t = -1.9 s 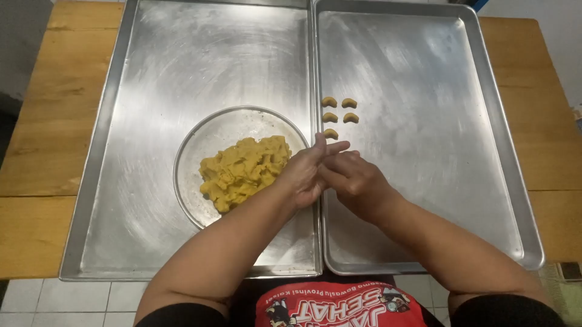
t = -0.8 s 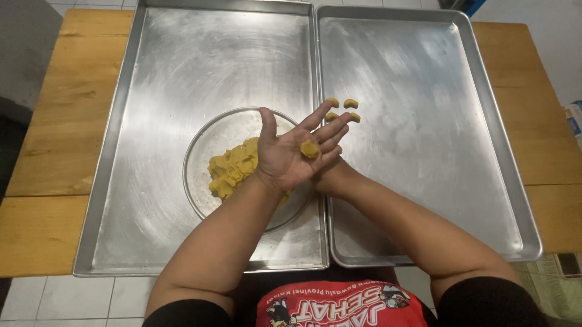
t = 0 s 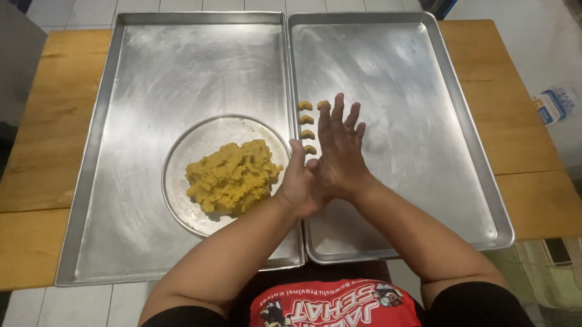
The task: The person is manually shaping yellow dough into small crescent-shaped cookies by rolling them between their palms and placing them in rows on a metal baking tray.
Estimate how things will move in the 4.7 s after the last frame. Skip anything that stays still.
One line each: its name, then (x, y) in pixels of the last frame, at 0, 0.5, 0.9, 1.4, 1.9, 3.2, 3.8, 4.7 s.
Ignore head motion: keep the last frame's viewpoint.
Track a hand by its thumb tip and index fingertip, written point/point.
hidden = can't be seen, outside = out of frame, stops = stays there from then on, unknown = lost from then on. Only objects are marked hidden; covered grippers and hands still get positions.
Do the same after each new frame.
left hand: (286, 129)/(345, 138) (282, 125)/(337, 138) (280, 146)/(336, 157) (289, 148)/(334, 155) (282, 139)/(335, 146) (280, 147)/(339, 154) (276, 201)/(280, 150) (278, 143)/(340, 148)
right hand: (309, 162)/(324, 105) (289, 190)/(303, 125) (293, 186)/(314, 118) (283, 206)/(292, 139) (274, 221)/(281, 154) (296, 172)/(310, 120) (293, 189)/(295, 144) (277, 196)/(278, 145)

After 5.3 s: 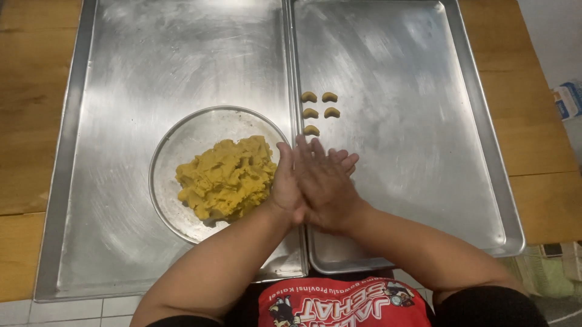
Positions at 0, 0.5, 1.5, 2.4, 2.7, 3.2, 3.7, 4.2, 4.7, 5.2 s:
left hand: (282, 144)/(335, 144) (276, 143)/(338, 146) (275, 152)/(326, 154) (276, 152)/(352, 149) (277, 149)/(355, 159) (276, 156)/(355, 156) (286, 163)/(360, 134) (276, 160)/(349, 125) (277, 154)/(343, 122) (269, 148)/(353, 137)
right hand: (292, 222)/(294, 153) (287, 257)/(283, 172) (297, 248)/(300, 168) (289, 262)/(287, 175) (310, 208)/(327, 120) (313, 207)/(333, 116) (306, 194)/(349, 118) (308, 219)/(336, 131) (309, 216)/(334, 130) (310, 194)/(339, 125)

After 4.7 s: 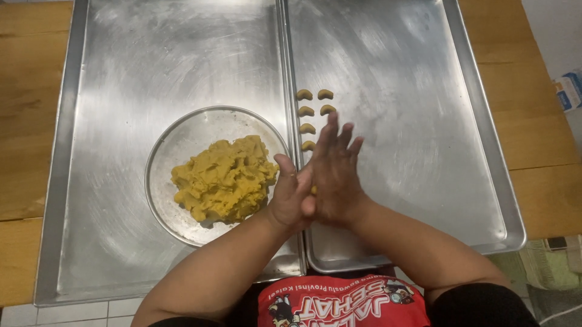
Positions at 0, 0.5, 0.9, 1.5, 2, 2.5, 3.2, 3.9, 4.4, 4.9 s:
small yellow dough piece: (314, 190) (317, 186) (321, 174) (319, 168) (331, 166) (330, 157) (329, 126) stops
left hand: (270, 155)/(337, 121) (262, 149)/(347, 135) (271, 148)/(338, 159) (264, 145)/(327, 139) (312, 162)/(325, 135) (310, 159)/(307, 137) (309, 154)/(302, 133) (302, 150)/(301, 133) (284, 134)/(297, 117) (215, 134)/(231, 122)
right hand: (304, 216)/(327, 129) (305, 195)/(333, 123) (322, 168)/(358, 94) (319, 185)/(322, 163) (333, 167)/(331, 161) (330, 155)/(331, 152) (334, 126)/(336, 124) (342, 133)/(341, 129) (328, 144)/(330, 132) (263, 193)/(252, 183)

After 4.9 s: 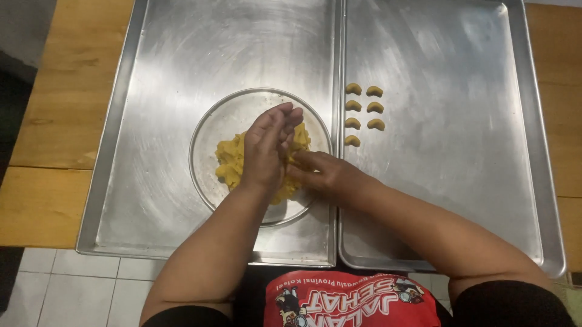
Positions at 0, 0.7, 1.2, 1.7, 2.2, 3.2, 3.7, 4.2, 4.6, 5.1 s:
small yellow dough piece: hidden (315, 161) (318, 163) (322, 166) (338, 172) (292, 154) (339, 176) (353, 182) (364, 186) (376, 192)
left hand: (278, 113)/(290, 104) (289, 120)/(299, 113) (293, 124)/(303, 114) (301, 130)/(329, 122) (332, 129)/(366, 137) (256, 109)/(322, 108) (301, 127)/(372, 130) (329, 133)/(398, 139) (333, 128)/(395, 140) (340, 135)/(416, 146)
right hand: (304, 181)/(295, 169) (320, 174)/(311, 162) (299, 190)/(297, 181) (333, 166)/(324, 153) (369, 188)/(363, 177) (307, 183)/(304, 181) (351, 187)/(340, 174) (348, 196)/(369, 139) (343, 233)/(369, 153) (354, 191)/(395, 135)

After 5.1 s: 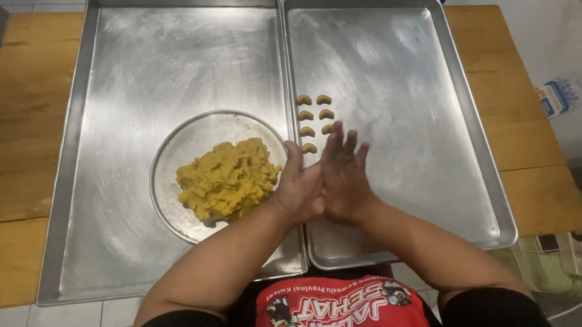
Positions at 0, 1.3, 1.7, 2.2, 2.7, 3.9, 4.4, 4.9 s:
small yellow dough piece: (324, 192) hidden hidden hidden hidden (327, 172) (328, 170) hidden
left hand: (280, 145)/(352, 143) (292, 141)/(353, 141) (279, 148)/(351, 148) (288, 152)/(343, 142) (290, 151)/(344, 144) (277, 148)/(347, 139) (279, 146)/(351, 143) (279, 143)/(350, 136)
right hand: (306, 195)/(331, 137) (281, 238)/(294, 154) (309, 207)/(324, 126) (298, 235)/(321, 145) (294, 245)/(314, 159) (328, 145)/(362, 101) (329, 144)/(362, 100) (327, 154)/(359, 102)

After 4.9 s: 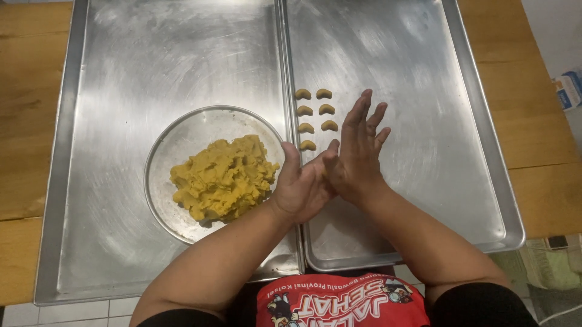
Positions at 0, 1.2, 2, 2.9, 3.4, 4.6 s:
small yellow dough piece: hidden (325, 174) (333, 167) (329, 143) stops
left hand: (275, 144)/(351, 137) (282, 144)/(320, 136) (307, 152)/(310, 132) (300, 142)/(306, 127) (298, 140)/(305, 126) (238, 131)/(249, 111)
right hand: (326, 156)/(362, 100) (327, 181)/(325, 166) (339, 165)/(337, 159) (334, 144)/(334, 138) (338, 146)/(337, 139) (308, 175)/(297, 168)

